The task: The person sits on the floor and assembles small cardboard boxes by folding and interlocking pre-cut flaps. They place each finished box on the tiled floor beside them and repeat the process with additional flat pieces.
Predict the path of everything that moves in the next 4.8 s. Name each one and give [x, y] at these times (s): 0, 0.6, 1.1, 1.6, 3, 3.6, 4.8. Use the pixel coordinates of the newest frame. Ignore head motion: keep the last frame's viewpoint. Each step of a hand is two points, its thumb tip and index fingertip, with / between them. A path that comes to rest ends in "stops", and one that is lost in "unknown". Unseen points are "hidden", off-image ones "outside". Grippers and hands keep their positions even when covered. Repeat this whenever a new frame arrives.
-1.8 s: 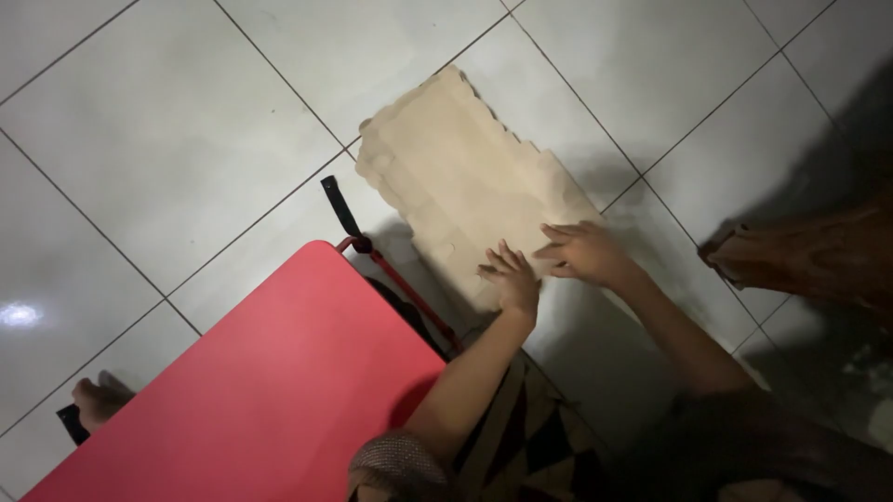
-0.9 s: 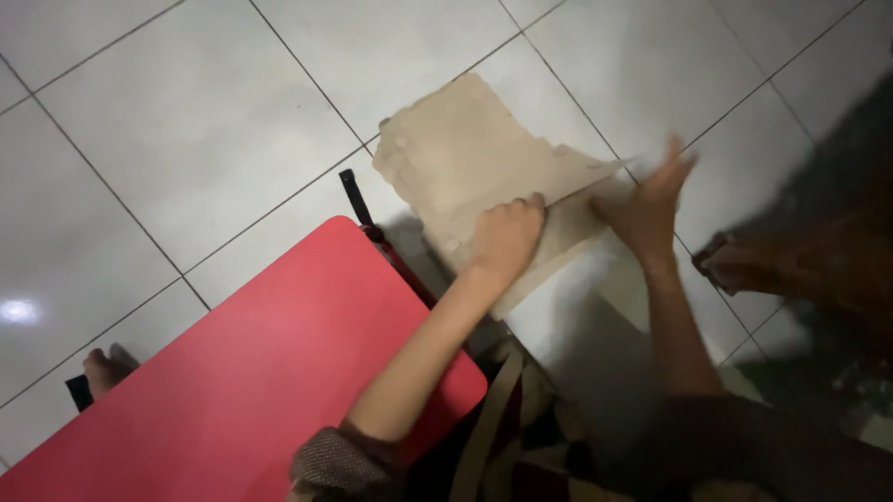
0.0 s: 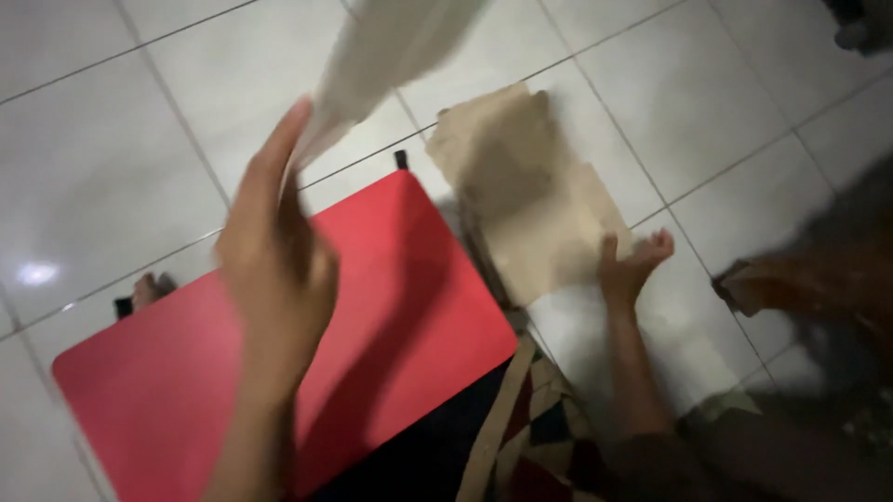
white and brown cardboard box blank: [384, 56] [285, 334] [305, 316] [308, 323] [327, 341] [332, 336] [326, 362]
left hand: [281, 222]/[298, 115] [308, 476]/[315, 431] [325, 407]/[291, 370] [291, 474]/[212, 438] [260, 387]/[196, 374] [269, 345]/[244, 296] [226, 444]/[162, 426]
right hand: [614, 235]/[663, 233] [376, 425]/[353, 412] [334, 387]/[307, 362] [374, 408]/[375, 320] [349, 337]/[332, 307] [328, 314]/[278, 281] [396, 333]/[415, 281]

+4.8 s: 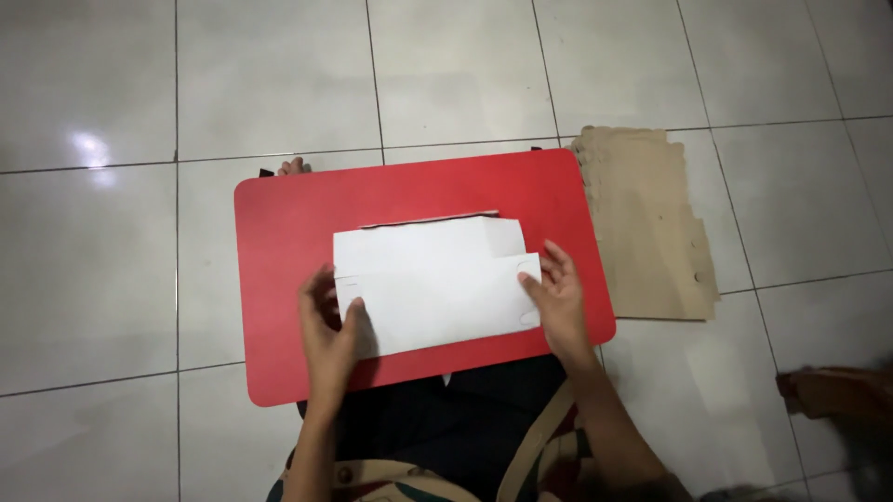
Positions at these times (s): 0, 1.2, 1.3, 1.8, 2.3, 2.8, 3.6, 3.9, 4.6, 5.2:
white and brown cardboard box blank: [435, 286] [431, 255] [435, 255] [447, 242] [401, 238] [396, 235] [386, 239] [383, 230] [378, 219] [385, 216]
left hand: [362, 303]/[322, 264] [424, 300]/[398, 326] [427, 306]/[404, 323] [457, 318]/[469, 275] [434, 326]/[454, 286] [438, 321]/[468, 280] [438, 281]/[440, 276] [445, 251]/[424, 230] [445, 239]/[433, 255] [434, 246]/[429, 247]
right hand: [521, 278]/[550, 244] [522, 286]/[511, 289] [537, 279]/[522, 287] [539, 291]/[530, 301] [488, 234]/[506, 213] [469, 216]/[479, 196] [452, 273]/[480, 250] [499, 260]/[502, 249] [473, 257]/[491, 261] [463, 253]/[475, 257]

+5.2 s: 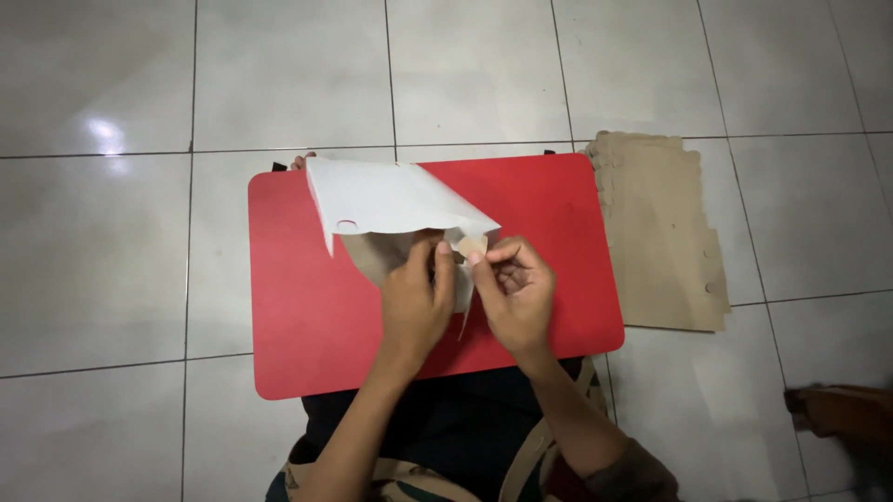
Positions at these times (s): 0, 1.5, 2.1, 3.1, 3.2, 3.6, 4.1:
left hand: [449, 248]/[444, 249] [476, 276]/[446, 246] [468, 288]/[451, 247] [478, 258]/[466, 247] stops
right hand: [477, 257]/[490, 261] [475, 257]/[471, 249] [457, 269]/[524, 218] [494, 255]/[496, 247] [494, 250]/[496, 244] [491, 248]/[491, 240] [487, 253]/[493, 252]

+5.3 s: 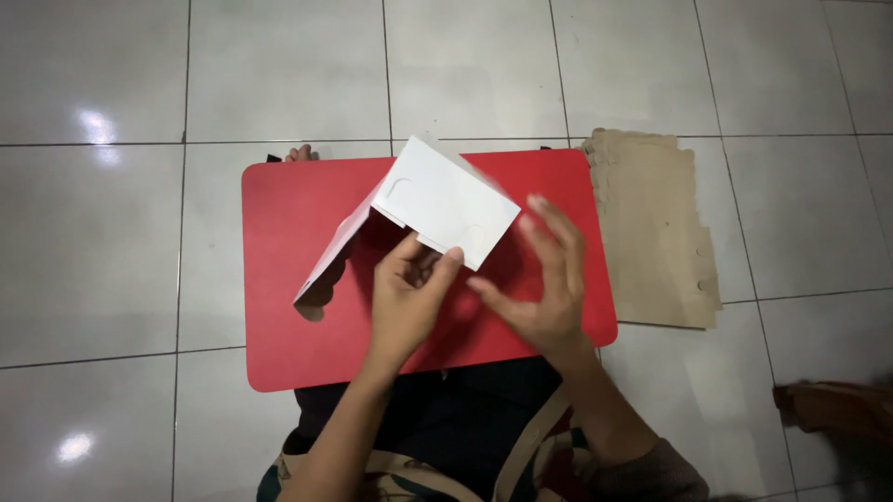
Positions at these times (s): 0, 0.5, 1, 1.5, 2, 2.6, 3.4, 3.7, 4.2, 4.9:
white and brown cardboard box blank: [426, 209] [421, 214] [421, 240] [431, 244] [421, 236] [419, 231] [409, 227] [401, 231] [396, 222] [406, 230]
left hand: [464, 251]/[452, 219] [466, 257]/[435, 178] [472, 258]/[437, 213] [448, 251]/[430, 236] [496, 300]/[482, 268] [463, 278]/[457, 270] [454, 266]/[454, 259] [448, 267]/[447, 248] [427, 264]/[423, 256] [451, 263]/[453, 246]
right hand: [471, 274]/[522, 217] [475, 295]/[554, 225] [488, 288]/[528, 227] [528, 251]/[516, 231] [515, 241]/[518, 231] [514, 243]/[521, 236] [496, 267]/[501, 244] [486, 271]/[489, 253] [492, 264]/[496, 254] [467, 267]/[476, 270]

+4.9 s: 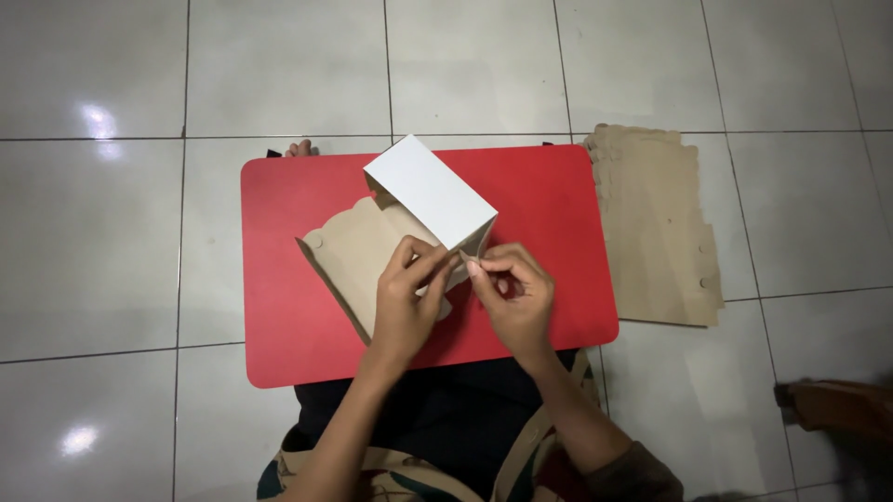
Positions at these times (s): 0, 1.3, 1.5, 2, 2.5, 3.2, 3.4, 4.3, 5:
white and brown cardboard box blank: [407, 226] [421, 221] [417, 230] [400, 227] [409, 219] [431, 203] [450, 210] [413, 214] [458, 274]
left hand: [452, 260]/[455, 243] [459, 271]/[455, 257] [456, 264]/[455, 260] [455, 269]/[453, 267] [461, 268]/[464, 261] [471, 281]/[469, 271] [478, 281]/[472, 262] [438, 274]/[439, 268] [417, 323]/[418, 324]
right hand: [469, 264]/[477, 267] [464, 273]/[514, 239] [467, 283]/[492, 271] [475, 271]/[481, 266] [478, 269]/[482, 267] [470, 271]/[473, 268] [477, 276]/[474, 268] [500, 274]/[512, 233] [522, 205]/[518, 190]

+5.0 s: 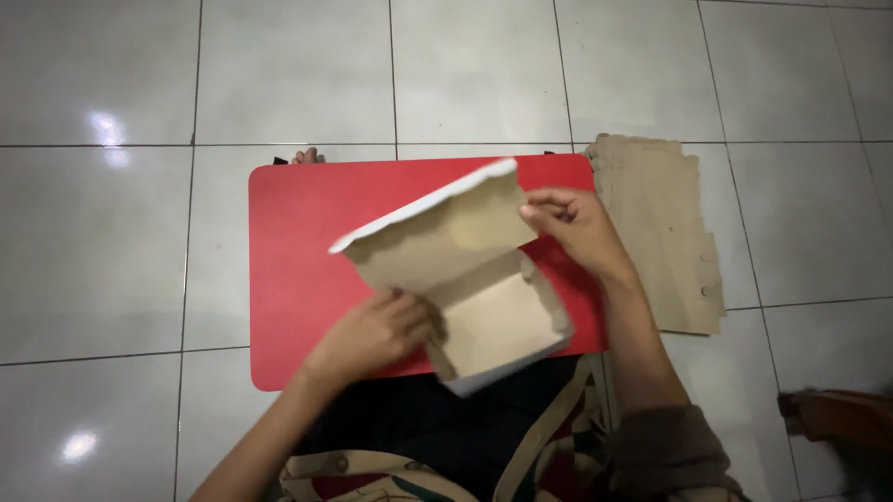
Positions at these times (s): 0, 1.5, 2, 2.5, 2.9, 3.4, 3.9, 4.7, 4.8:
white and brown cardboard box blank: [463, 279] [436, 217] [429, 217] [434, 217] [495, 244] [502, 236] [506, 252] stops
left hand: [422, 327]/[423, 329] [480, 264]/[486, 235] [473, 264]/[482, 234] [482, 269]/[481, 259] [437, 304]/[436, 302] [395, 248]/[419, 226] [467, 293]/[458, 289] [477, 310]/[497, 264] [478, 311]/[498, 263]
right hand: [526, 212]/[522, 198] [486, 259]/[497, 266] [484, 264]/[488, 261] [476, 276]/[492, 269] [607, 200]/[578, 164] [526, 257]/[530, 248] [480, 304]/[486, 302] [514, 284]/[519, 291] [515, 284]/[520, 291]

